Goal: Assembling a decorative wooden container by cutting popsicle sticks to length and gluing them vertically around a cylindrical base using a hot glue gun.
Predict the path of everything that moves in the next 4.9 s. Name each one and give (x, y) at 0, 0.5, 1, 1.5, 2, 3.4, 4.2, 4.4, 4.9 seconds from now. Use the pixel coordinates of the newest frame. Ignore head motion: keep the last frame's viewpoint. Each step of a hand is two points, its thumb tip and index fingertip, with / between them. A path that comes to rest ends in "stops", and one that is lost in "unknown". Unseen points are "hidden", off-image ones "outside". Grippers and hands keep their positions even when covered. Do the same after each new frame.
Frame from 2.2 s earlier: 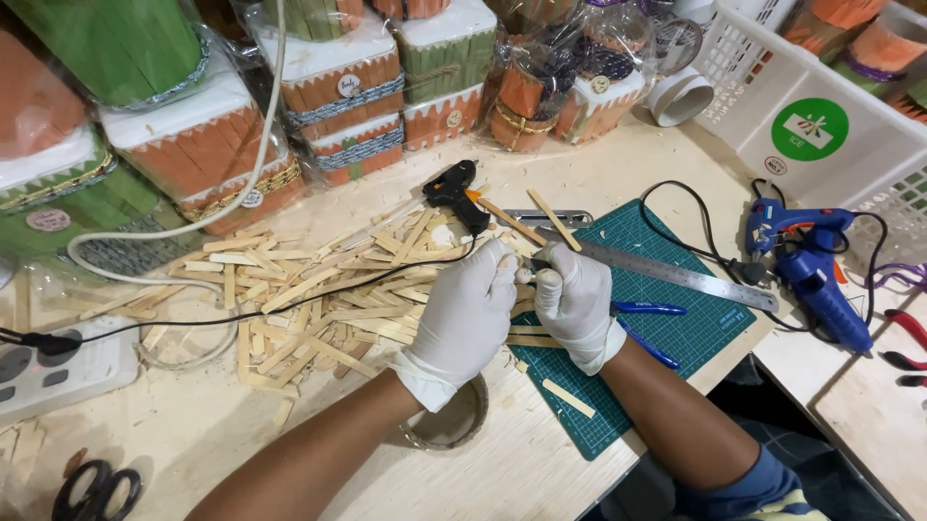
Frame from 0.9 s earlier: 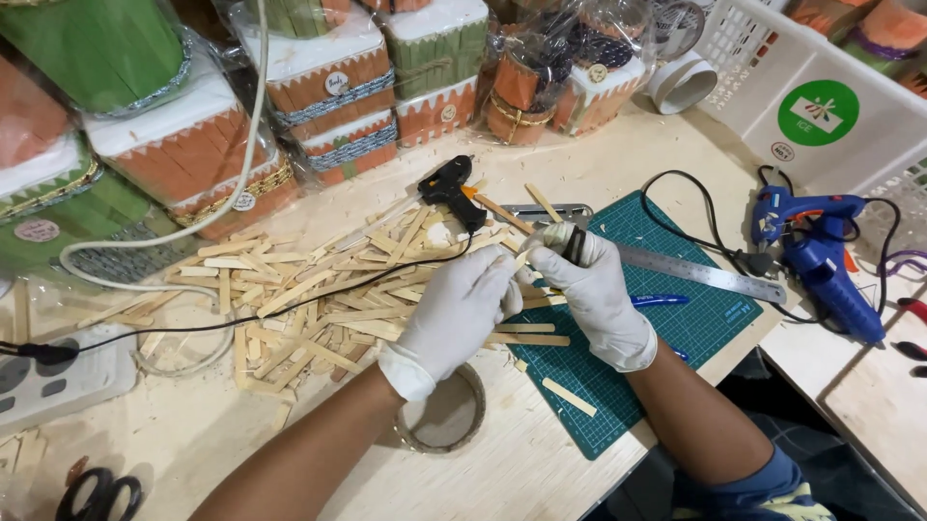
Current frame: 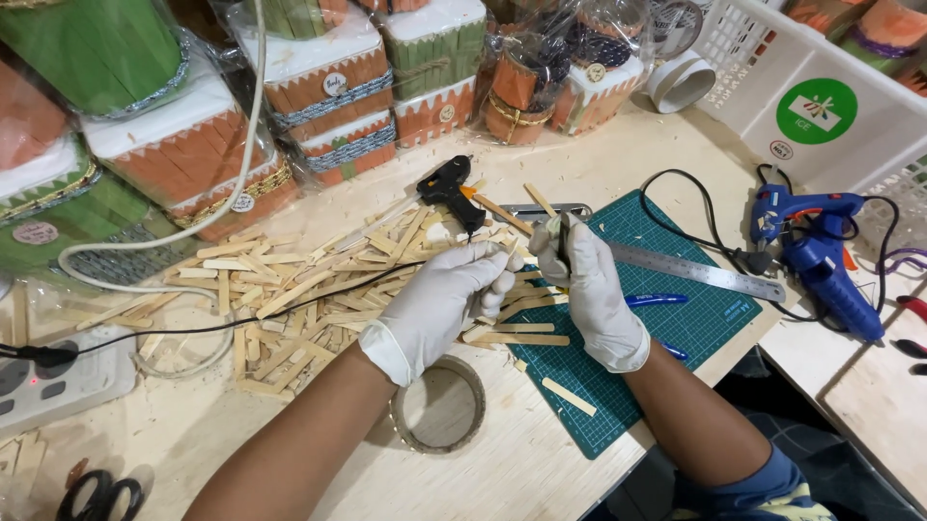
black and yellow utility knife: (565, 242) (544, 257) (548, 264) (588, 217) (569, 241) (587, 215) (547, 272) (551, 270) (565, 208)
short popsicle stick: (511, 253) (515, 249) (523, 255) (543, 279) (518, 254) (533, 265) (525, 280) stops
left hand: (509, 255)/(514, 267) (506, 258)/(522, 265) (511, 268)/(533, 273) (532, 286)/(549, 298) (510, 265)/(514, 279) (526, 273)/(542, 294) (528, 272)/(527, 298) (534, 295)/(524, 303) (536, 307)/(513, 309)
right hand: (574, 224)/(532, 249) (544, 254)/(540, 274) (546, 263)/(542, 275) (596, 215)/(582, 240) (527, 245)/(525, 234) (601, 219)/(578, 248) (557, 277)/(541, 280) (554, 276)/(542, 275) (577, 210)/(564, 232)

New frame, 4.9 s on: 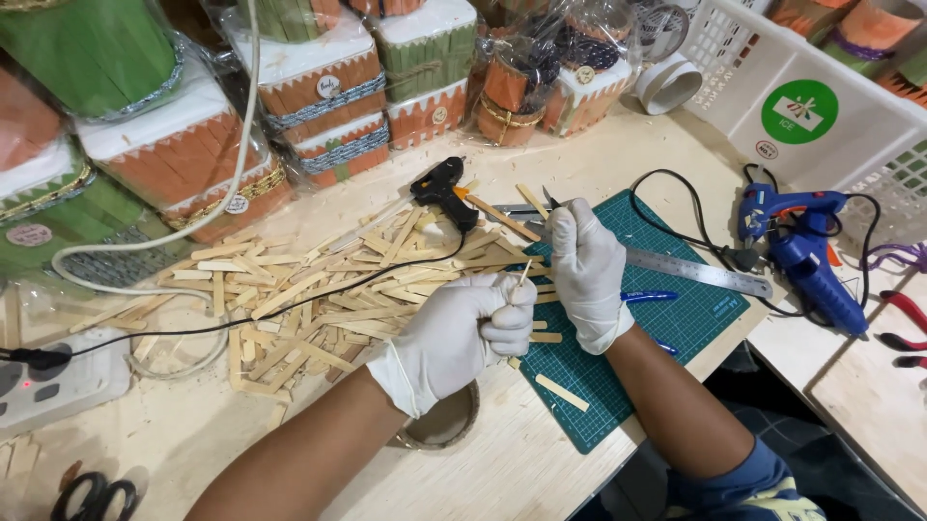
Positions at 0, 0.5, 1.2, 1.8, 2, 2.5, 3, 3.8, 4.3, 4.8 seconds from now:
black and yellow utility knife: (556, 208) (559, 200) (559, 214) (596, 400) (595, 408) (599, 349) (464, 245) (471, 231) (471, 242) (469, 230)
short popsicle stick: (523, 276) (500, 245) (534, 416) (523, 433) (520, 438) (513, 449) stops
short popsicle stick: (562, 392) (562, 392) (562, 392) (556, 393) (555, 395) (558, 341) (417, 229) (405, 232) (407, 236) (415, 234)
left hand: (529, 306)/(506, 308) (496, 260)/(516, 251) (533, 434)/(527, 413) (489, 452)/(498, 464) (494, 454)/(500, 465) (443, 320)/(444, 298) (427, 247)/(421, 235) (407, 250)/(421, 253) (421, 256)/(434, 262) (420, 251)/(435, 256)
right hand: (568, 210)/(556, 232) (557, 203)/(552, 194) (553, 215)/(550, 201) (574, 412)/(583, 385) (577, 416)/(584, 398) (566, 365)/(568, 357) (435, 253)/(439, 261) (482, 248)/(469, 239) (470, 248)/(468, 239) (486, 250)/(478, 254)

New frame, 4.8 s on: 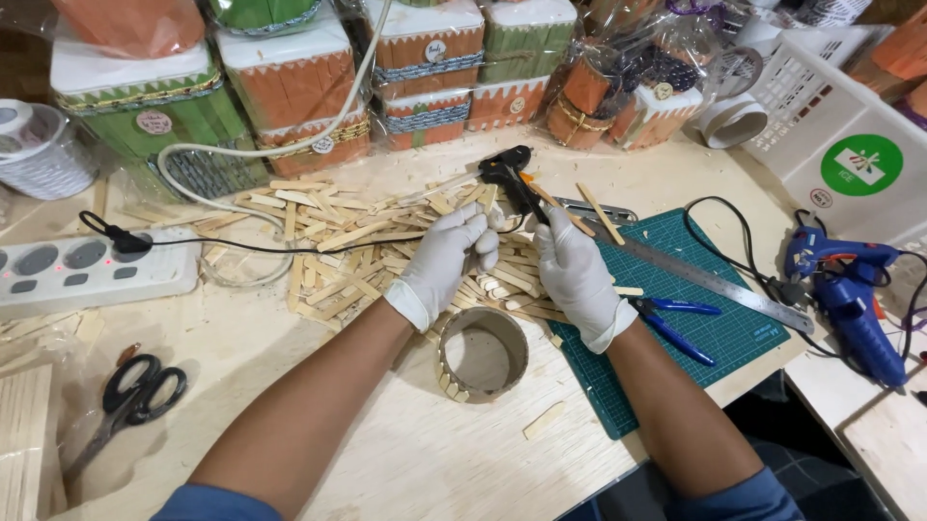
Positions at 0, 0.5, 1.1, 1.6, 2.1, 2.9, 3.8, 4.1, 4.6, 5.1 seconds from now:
black and yellow utility knife: (536, 207) (534, 220) (541, 212) (537, 221) (534, 225) (540, 229) (577, 201) (565, 232) (557, 211) (539, 229)
short popsicle stick: (485, 200) (486, 200) (500, 203) (506, 209) (505, 218) (510, 221) (507, 216) (527, 230) (522, 226) (516, 224)
left hand: (487, 217)/(501, 223) (486, 215)/(497, 220) (501, 216)/(514, 215) (502, 224)/(507, 233) (497, 216)/(508, 234) (511, 226)/(514, 241) (500, 212)/(513, 227) (506, 234)/(514, 253) (515, 232)/(521, 240) (517, 228)/(522, 242)
right hand: (549, 228)/(538, 232) (536, 226)/(536, 235) (552, 222)/(541, 219) (537, 227)/(537, 228) (538, 231)/(539, 234) (541, 230)/(552, 239) (579, 207)/(580, 216) (525, 231)/(532, 228) (552, 219)/(533, 207) (553, 229)/(542, 243)

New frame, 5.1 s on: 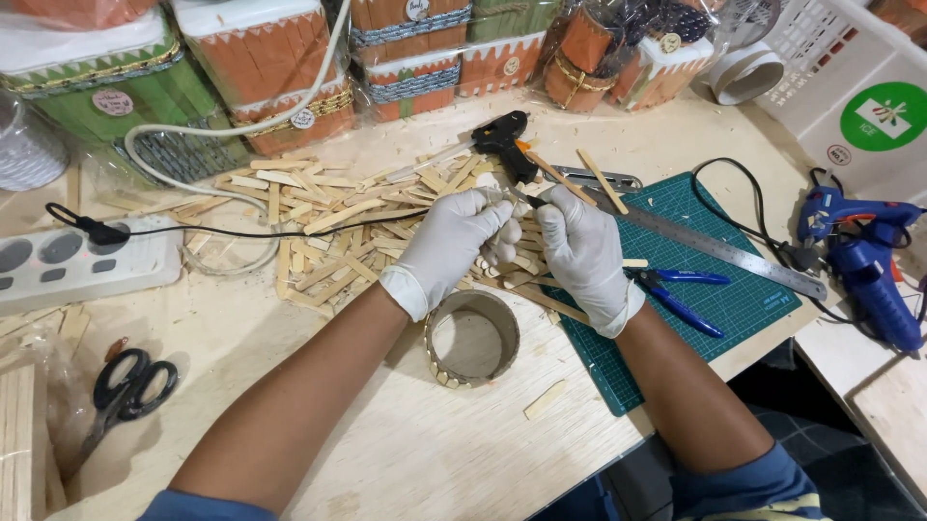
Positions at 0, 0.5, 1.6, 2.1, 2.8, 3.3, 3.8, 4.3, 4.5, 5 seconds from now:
black and yellow utility knife: (537, 203) (536, 206) (558, 197) (541, 209) (559, 177) (570, 195) (580, 198) (563, 194) (545, 213) (544, 213)
short popsicle stick: (511, 200) (513, 200) (510, 194) (512, 202) (524, 213) (516, 207) (514, 228) (516, 201) (520, 206) (519, 213)
left hand: (514, 202)/(520, 216) (511, 203)/(518, 220) (506, 206)/(512, 207) (519, 211)/(528, 211) (523, 219)/(535, 231) (515, 217)/(519, 218) (521, 207)/(532, 222) (524, 211)/(521, 205) (523, 213)/(525, 205) (525, 220)/(532, 217)
right hand: (552, 202)/(541, 217) (547, 205)/(542, 216) (568, 206)/(562, 212) (553, 210)/(550, 224) (570, 181)/(565, 198) (544, 192)/(528, 196) (528, 199)/(537, 193) (571, 198)/(549, 218) (561, 208)/(550, 233) (554, 216)/(551, 225)

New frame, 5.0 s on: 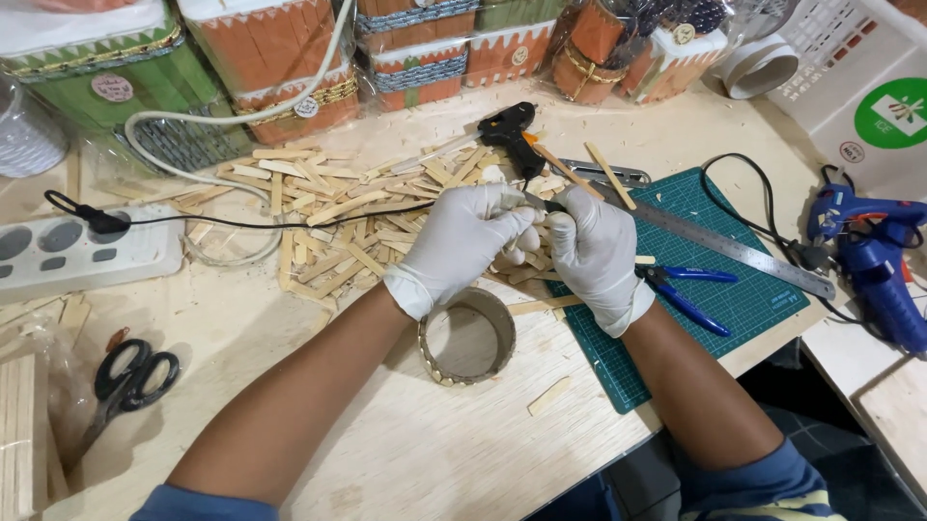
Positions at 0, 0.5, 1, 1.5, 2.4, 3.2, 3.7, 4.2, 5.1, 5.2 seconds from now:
black and yellow utility knife: (553, 207) (616, 155) (602, 171) (608, 150) (598, 159) (616, 161) (642, 188) (669, 213) stops
short popsicle stick: (527, 207) (547, 215) (509, 196) (474, 169) (470, 181) (471, 181) (477, 181) (508, 190) (535, 218) (536, 217)
left hand: (533, 214)/(540, 211) (552, 230)/(555, 246) (522, 200)/(525, 197) (479, 175)/(478, 170) (472, 181)/(474, 179) (469, 180)/(476, 174) (477, 185)/(484, 180) (507, 196)/(505, 180) (522, 228)/(526, 210) (525, 230)/(527, 212)
right hand: (564, 211)/(560, 220) (626, 161)/(617, 174) (592, 186)/(596, 162) (611, 162)/(606, 157) (613, 179)/(597, 175) (629, 198)/(622, 166) (640, 199)/(666, 175) (560, 208)/(548, 206) (536, 221)/(534, 218) (533, 223)/(532, 219)

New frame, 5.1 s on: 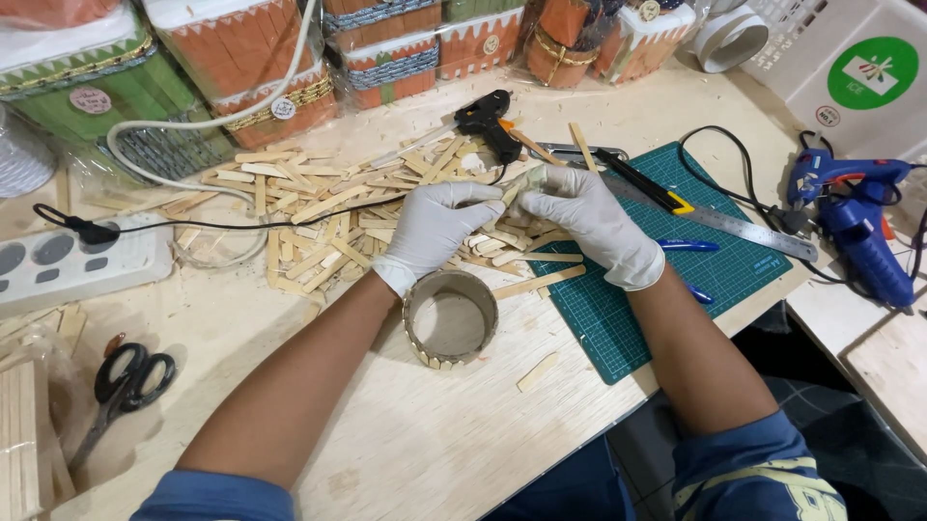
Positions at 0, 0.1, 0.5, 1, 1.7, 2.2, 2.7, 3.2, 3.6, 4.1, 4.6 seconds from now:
short popsicle stick: (511, 195) (513, 195) (517, 187) (417, 146) (487, 172) (408, 126) (418, 136) (422, 143) stops
black hot glue gun: (484, 116) (484, 116) (484, 116) (484, 116) (501, 73) (540, 83) (490, 135) stops
left hand: (499, 207)/(502, 188) (502, 208)/(503, 190) (502, 209)/(502, 195) (424, 158)/(426, 160) (475, 187)/(474, 178) (412, 140)/(418, 139) (420, 148)/(426, 145) (425, 155)/(425, 151) stops
right hand: (512, 199)/(510, 196) (510, 201)/(508, 198) (529, 181)/(529, 181) (516, 171)/(521, 163) (497, 94)/(512, 92) (545, 117)/(515, 96) (488, 159)/(482, 190) (481, 160)/(479, 196) (490, 161)/(485, 189) (485, 158)/(476, 188) (484, 161)/(478, 191)

